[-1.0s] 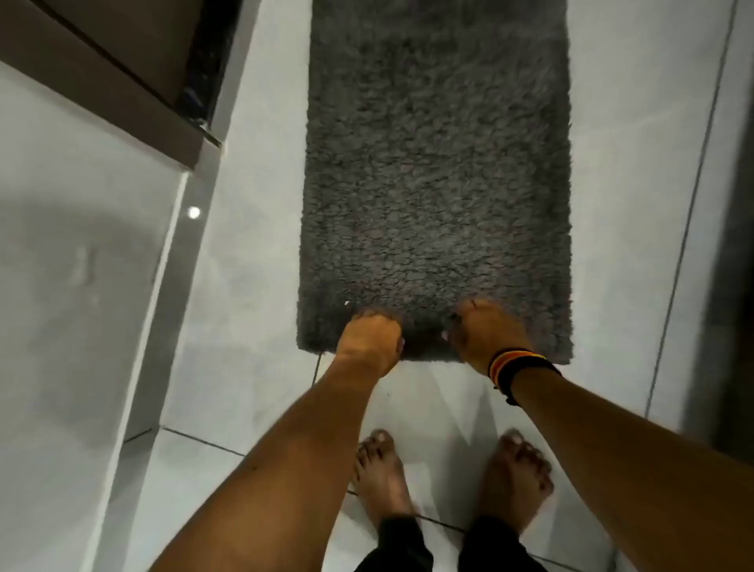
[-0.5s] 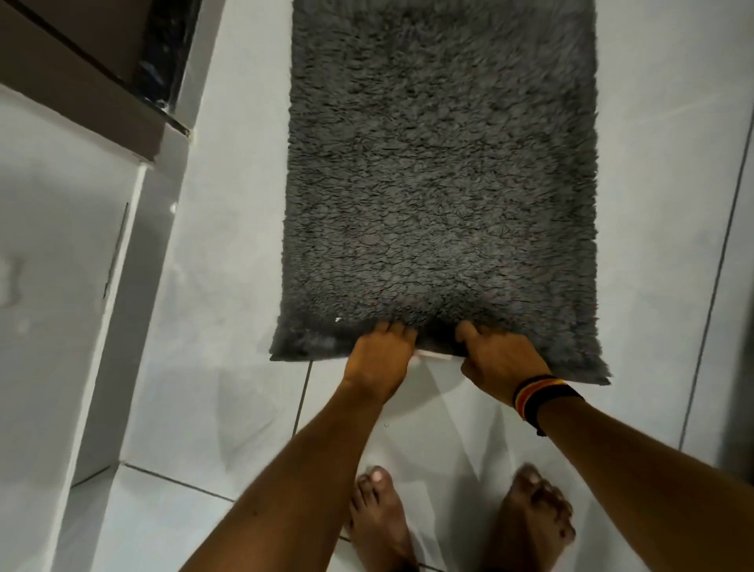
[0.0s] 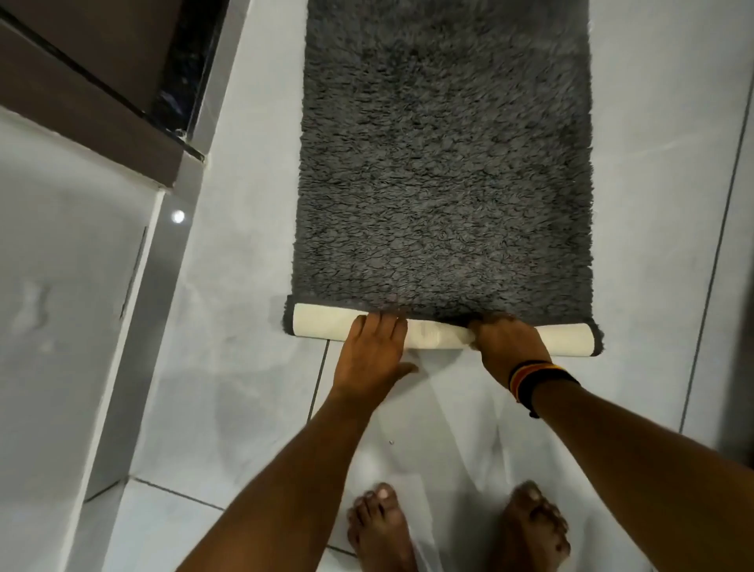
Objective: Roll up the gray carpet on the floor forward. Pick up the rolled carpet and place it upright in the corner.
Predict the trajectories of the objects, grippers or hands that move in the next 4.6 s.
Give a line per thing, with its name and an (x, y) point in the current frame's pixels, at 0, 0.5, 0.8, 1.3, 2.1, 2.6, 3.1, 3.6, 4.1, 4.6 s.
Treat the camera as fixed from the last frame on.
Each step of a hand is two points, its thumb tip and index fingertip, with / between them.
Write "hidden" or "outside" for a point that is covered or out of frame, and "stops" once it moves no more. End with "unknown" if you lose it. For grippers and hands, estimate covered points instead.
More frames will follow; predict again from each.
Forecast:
gray shaggy carpet: (444, 177) (446, 144) (451, 126) (448, 77) (451, 24) outside outside outside outside hidden
left hand: (414, 367)/(397, 327) (406, 273)/(388, 276) (418, 316)/(406, 267) (422, 205)/(412, 162) (441, 117)/(428, 65) (447, 35)/outside outside outside outside unknown
right hand: (482, 343)/(477, 336) (509, 320)/(480, 286) (503, 255)/(489, 231) (458, 221)/(479, 164) (465, 97)/(482, 43) (478, 62)/outside (489, 25)/outside outside/(558, 8) outside unknown

